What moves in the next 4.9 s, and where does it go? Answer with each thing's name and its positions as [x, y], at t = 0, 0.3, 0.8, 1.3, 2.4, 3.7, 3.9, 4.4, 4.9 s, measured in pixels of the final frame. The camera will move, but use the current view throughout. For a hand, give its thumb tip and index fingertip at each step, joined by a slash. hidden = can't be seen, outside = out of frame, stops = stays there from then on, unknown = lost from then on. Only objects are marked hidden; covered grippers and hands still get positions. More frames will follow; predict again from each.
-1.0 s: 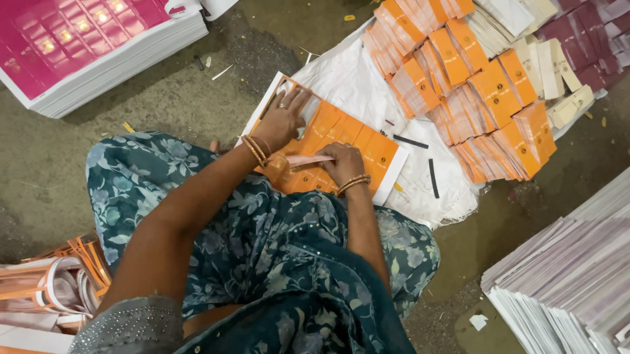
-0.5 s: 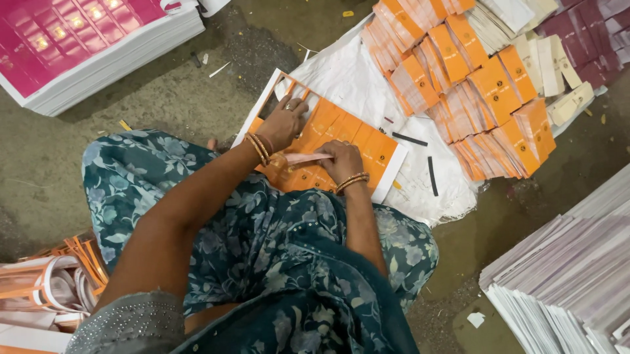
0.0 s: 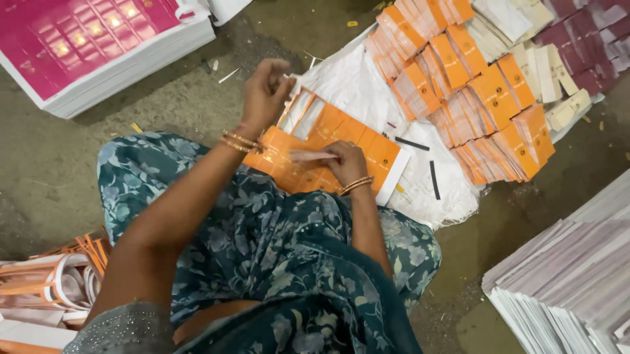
small stack of orange and white die-cut cards: [314, 155] [314, 141] [263, 148] [280, 154] [286, 154] [283, 153] [284, 154] [284, 160] [285, 162]
single orange die-cut card: [282, 82] [261, 120] hidden hidden hidden hidden hidden hidden hidden
left hand: [292, 81]/[286, 68] [262, 123]/[266, 121] [275, 142]/[287, 146] [280, 145]/[294, 145] [298, 153]/[298, 155] [293, 152]/[292, 156] [288, 148]/[291, 159] [267, 133]/[294, 159] [272, 134]/[295, 160]
right hand: [325, 158]/[324, 153] [324, 150]/[326, 144] [267, 168]/[260, 160] [306, 156]/[309, 152] [305, 158]/[309, 161] [312, 155]/[311, 156] [311, 155]/[312, 157] [302, 151]/[304, 153] [298, 152]/[299, 154]

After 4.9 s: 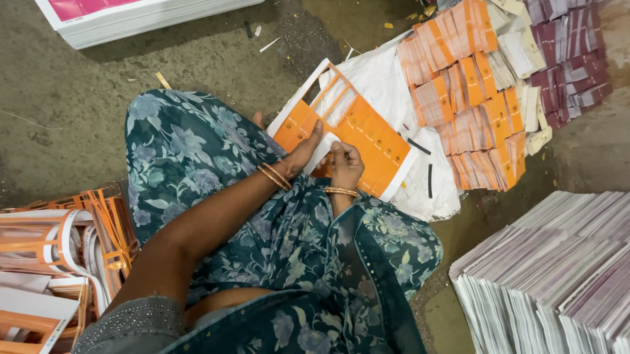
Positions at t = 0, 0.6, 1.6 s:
left hand: [318, 121]/[330, 151] [330, 136]/[328, 154] [312, 123]/[325, 149]

